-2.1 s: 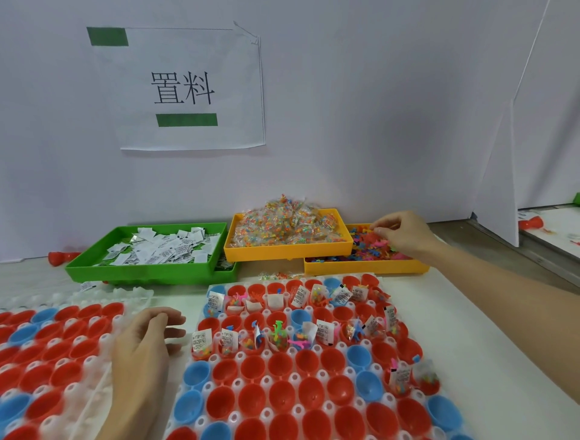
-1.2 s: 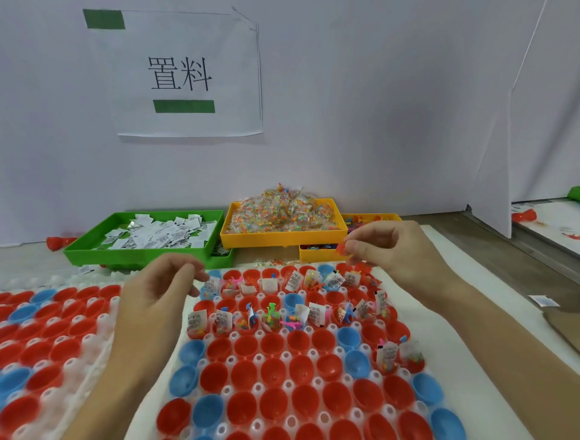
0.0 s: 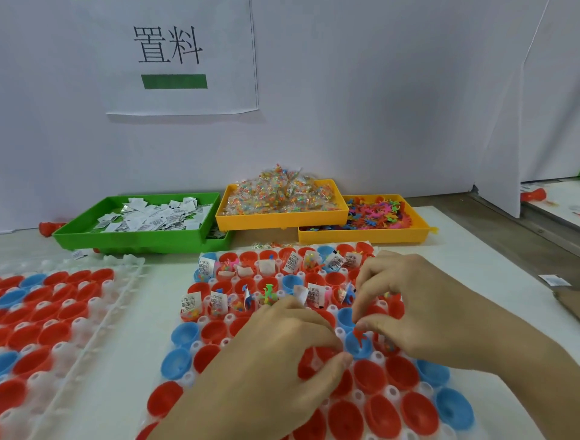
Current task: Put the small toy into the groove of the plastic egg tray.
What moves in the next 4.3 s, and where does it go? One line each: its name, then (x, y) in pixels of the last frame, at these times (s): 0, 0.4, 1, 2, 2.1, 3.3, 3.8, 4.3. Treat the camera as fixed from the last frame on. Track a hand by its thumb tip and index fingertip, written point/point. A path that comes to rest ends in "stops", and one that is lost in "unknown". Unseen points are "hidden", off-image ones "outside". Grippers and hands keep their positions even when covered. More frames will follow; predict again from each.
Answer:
clear bag of colorful beads: hidden hidden hidden hidden hidden (334, 290) (322, 289) (333, 304)
right hand: (350, 325)/(353, 327) (347, 329)/(350, 330) (351, 323)/(351, 324) (361, 270)/(348, 268) (361, 269)/(349, 267) (334, 283)/(336, 282) (323, 292)/(314, 283) (329, 293)/(332, 301)

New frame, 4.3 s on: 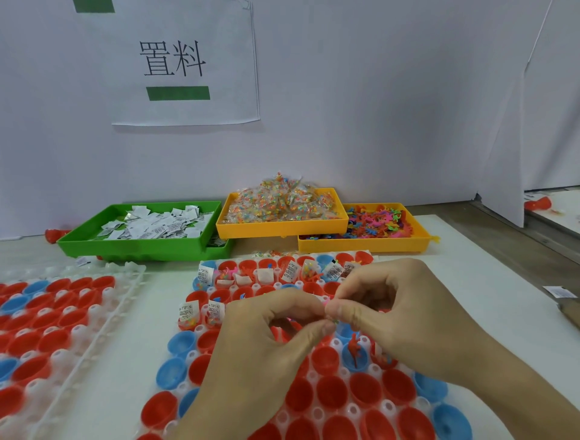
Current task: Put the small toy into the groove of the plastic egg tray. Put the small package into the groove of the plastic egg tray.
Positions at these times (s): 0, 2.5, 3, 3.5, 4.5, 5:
clear bag of colorful beads: (329, 315) hidden (353, 354) stops
small white printed packet: hidden hidden hidden hidden (234, 212) (345, 294)

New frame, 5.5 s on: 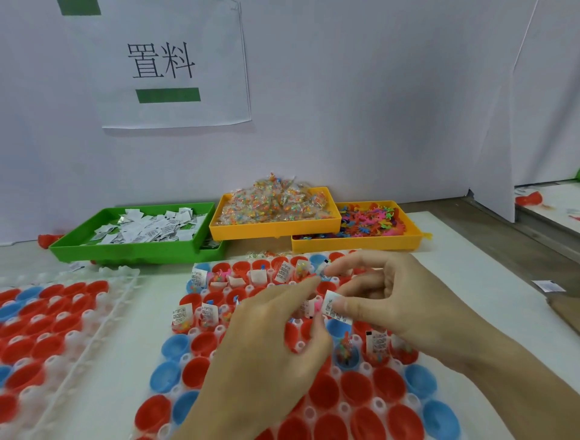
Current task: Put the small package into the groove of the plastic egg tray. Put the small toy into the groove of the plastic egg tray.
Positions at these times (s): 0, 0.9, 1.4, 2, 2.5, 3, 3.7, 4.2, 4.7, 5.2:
small white printed packet: (335, 306) (329, 303) (342, 344) hidden hidden (349, 354) stops
small blue toy figure: hidden hidden hidden hidden hidden hidden hidden hidden (374, 206) (334, 224)
left hand: (326, 318)/(335, 286) (321, 309)/(325, 322) (305, 297)/(316, 301) unknown
right hand: (326, 306)/(321, 275) (329, 299)/(326, 303) (345, 338)/(344, 347) unknown

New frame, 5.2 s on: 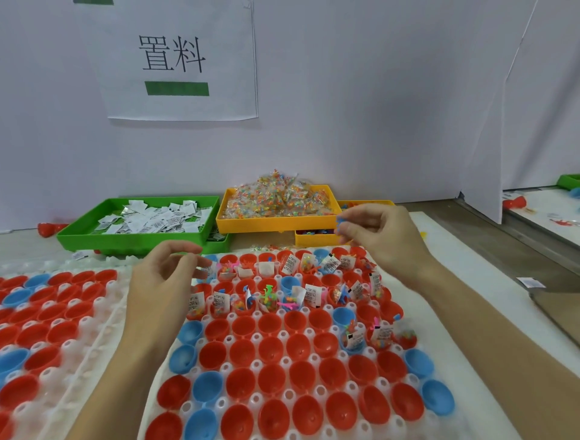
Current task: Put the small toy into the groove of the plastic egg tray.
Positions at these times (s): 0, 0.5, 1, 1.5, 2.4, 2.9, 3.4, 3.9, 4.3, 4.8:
small blue toy figure: (341, 220) (328, 274) (325, 329) (326, 341) stops
clear bag of colorful beads: hidden hidden hidden hidden (290, 189) (289, 195) (320, 251) (294, 276) (291, 274) (291, 279)
left hand: (189, 255)/(203, 251) (235, 260)/(250, 258) (228, 263)/(244, 259) (227, 261)/(244, 257) (204, 260)/(217, 256) (208, 260)/(221, 257) (252, 265)/(265, 263) (300, 289)/(308, 266) (291, 280)/(300, 271) (297, 289)/(299, 276)
right hand: (342, 225)/(339, 218) (333, 276)/(325, 268) (322, 318)/(314, 321) (319, 327)/(314, 332) (284, 190)/(291, 182) (292, 189)/(298, 203) (326, 241)/(322, 235) (301, 271)/(297, 258) (297, 277)/(292, 260) (297, 279)/(291, 272)

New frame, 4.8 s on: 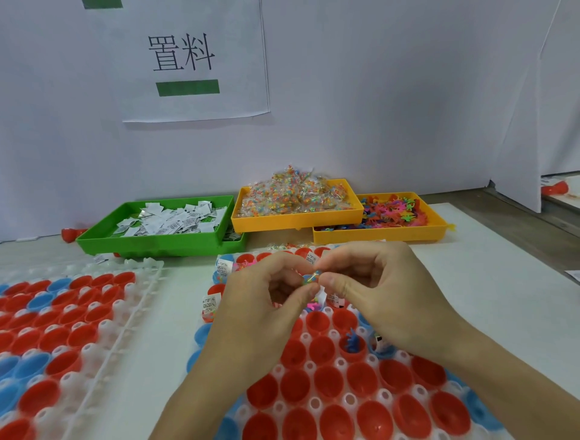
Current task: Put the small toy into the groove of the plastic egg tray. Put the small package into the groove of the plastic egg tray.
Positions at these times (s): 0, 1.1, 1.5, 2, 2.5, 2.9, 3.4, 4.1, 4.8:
clear bag of colorful beads: (312, 278) (350, 344) stops
small white printed packet: hidden hidden hidden hidden hidden (208, 194) (314, 258) (331, 285) (355, 341)
left hand: (319, 287)/(321, 273) (274, 259)/(282, 259) (255, 258)/(266, 256) unknown
right hand: (318, 276)/(311, 269) (351, 325)/(340, 341) (350, 328)/(345, 347) unknown

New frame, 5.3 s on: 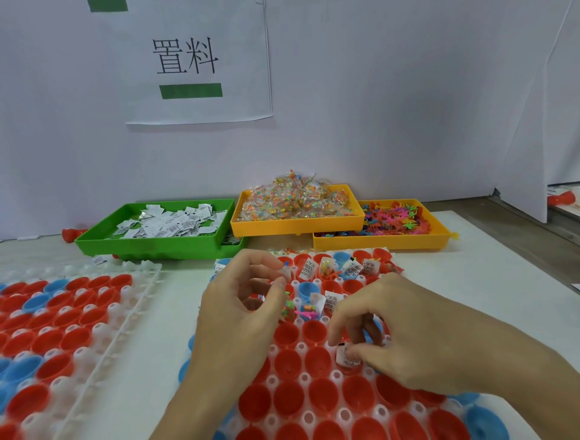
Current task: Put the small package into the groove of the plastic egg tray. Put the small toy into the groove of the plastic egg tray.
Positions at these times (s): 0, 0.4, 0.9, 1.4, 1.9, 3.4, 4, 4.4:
small red-orange toy: hidden hidden hidden hidden hidden (308, 314) (314, 352) (316, 351)
left hand: (286, 279)/(290, 274) (289, 281)/(292, 276) (299, 298)/(313, 296) (228, 279)/(241, 276) (195, 281)/(203, 277) (309, 325)/(312, 295) (281, 289)/(289, 286) (278, 287)/(290, 285)
right hand: (338, 351)/(327, 347) (334, 356)/(324, 344) (343, 369)/(335, 332) (447, 219)/(433, 216) (372, 223)/(368, 216) (312, 316)/(298, 303) (313, 340)/(311, 357) (314, 332)/(301, 337)

